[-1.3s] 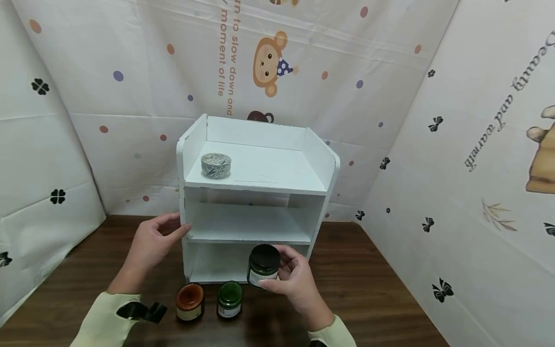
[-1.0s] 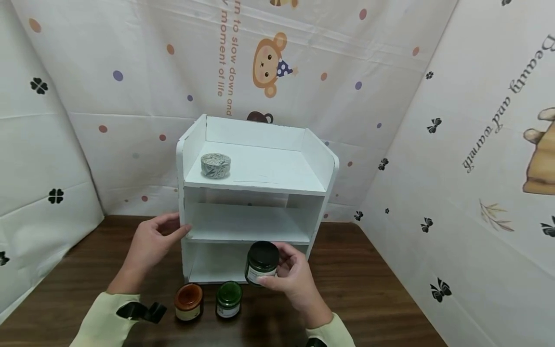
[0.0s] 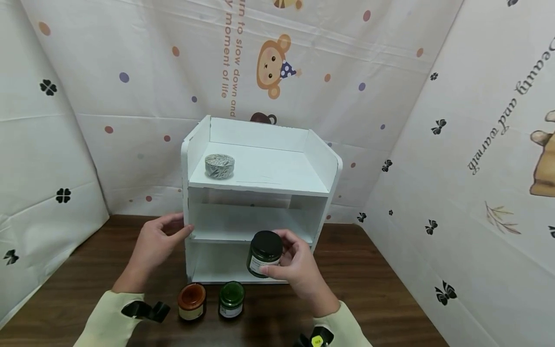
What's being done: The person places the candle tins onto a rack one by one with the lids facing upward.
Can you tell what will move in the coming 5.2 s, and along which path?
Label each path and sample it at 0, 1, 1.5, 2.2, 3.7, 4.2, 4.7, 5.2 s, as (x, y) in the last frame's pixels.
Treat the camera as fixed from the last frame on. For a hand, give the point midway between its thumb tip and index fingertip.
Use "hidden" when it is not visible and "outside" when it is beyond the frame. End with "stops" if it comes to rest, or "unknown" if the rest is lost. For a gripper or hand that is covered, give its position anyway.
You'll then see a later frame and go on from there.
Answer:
dark green candle jar with black lid and white label: (265, 254) (263, 240) (263, 232) (262, 222) (262, 198) (261, 191) (260, 184) (259, 176)
right hand: (263, 254) (262, 240) (262, 232) (262, 222) (260, 197) (260, 190) (259, 182) (258, 176)

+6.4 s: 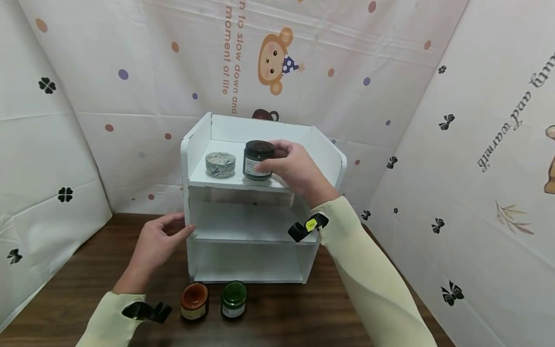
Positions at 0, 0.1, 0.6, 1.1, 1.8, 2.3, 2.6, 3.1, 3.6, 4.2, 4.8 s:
right hand: (258, 156) (258, 157) (257, 159) (255, 160) (255, 162) (260, 157) (264, 156) (273, 158) (282, 167) (286, 188) (282, 212)

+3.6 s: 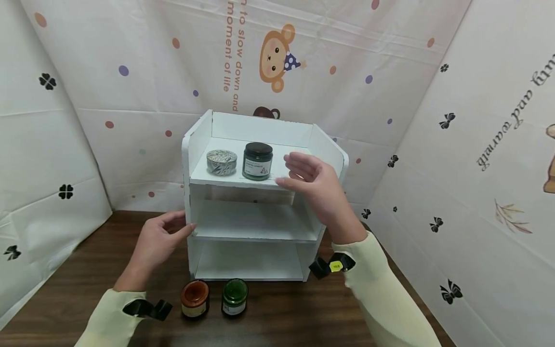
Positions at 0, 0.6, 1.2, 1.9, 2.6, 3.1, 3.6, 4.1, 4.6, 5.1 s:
right hand: (284, 166) (287, 187) (283, 211) (276, 232) (262, 254) (254, 267) (246, 275) (240, 284) (232, 293) (231, 295)

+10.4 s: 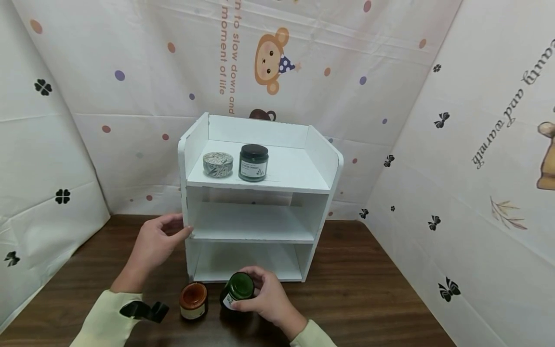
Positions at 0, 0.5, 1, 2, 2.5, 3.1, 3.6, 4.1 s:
right hand: (234, 292) (236, 291) (238, 290) (240, 286) (239, 286) (241, 286) stops

